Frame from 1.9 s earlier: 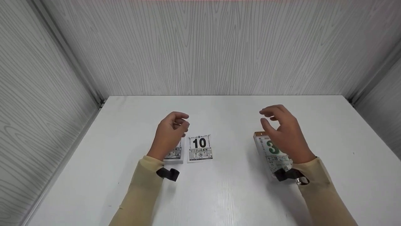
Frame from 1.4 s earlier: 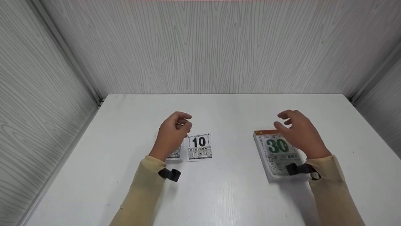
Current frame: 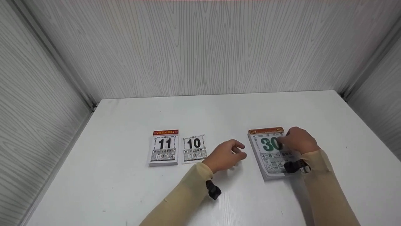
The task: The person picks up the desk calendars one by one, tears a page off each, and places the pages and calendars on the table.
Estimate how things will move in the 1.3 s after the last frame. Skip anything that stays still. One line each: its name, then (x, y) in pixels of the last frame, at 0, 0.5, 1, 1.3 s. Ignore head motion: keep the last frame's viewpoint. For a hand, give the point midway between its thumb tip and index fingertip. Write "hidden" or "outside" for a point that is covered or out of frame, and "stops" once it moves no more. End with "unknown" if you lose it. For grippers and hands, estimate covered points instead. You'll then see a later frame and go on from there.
large tear-off calendar with gold binding: (274, 153) (273, 153) (269, 146) (267, 138)
large calendar page with green 30: (274, 153) (273, 153) (270, 148) (268, 140)
left hand: (243, 148) (260, 157) (258, 152) (247, 142)
right hand: (280, 137) (277, 135) (274, 125) (272, 113)

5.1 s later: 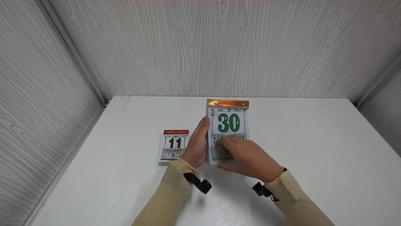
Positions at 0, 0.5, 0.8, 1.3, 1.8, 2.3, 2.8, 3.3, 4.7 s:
large calendar page with green 30: (228, 132) (228, 133) (228, 133) (229, 134) (229, 133) (229, 131) (233, 126) (226, 127) (223, 121)
left hand: (208, 111) (208, 113) (208, 113) (209, 113) (207, 112) (208, 111) (216, 120) (210, 115) (204, 113)
right hand: (216, 154) (216, 152) (217, 158) (219, 158) (219, 158) (227, 148) (243, 122) (225, 135) (227, 127)

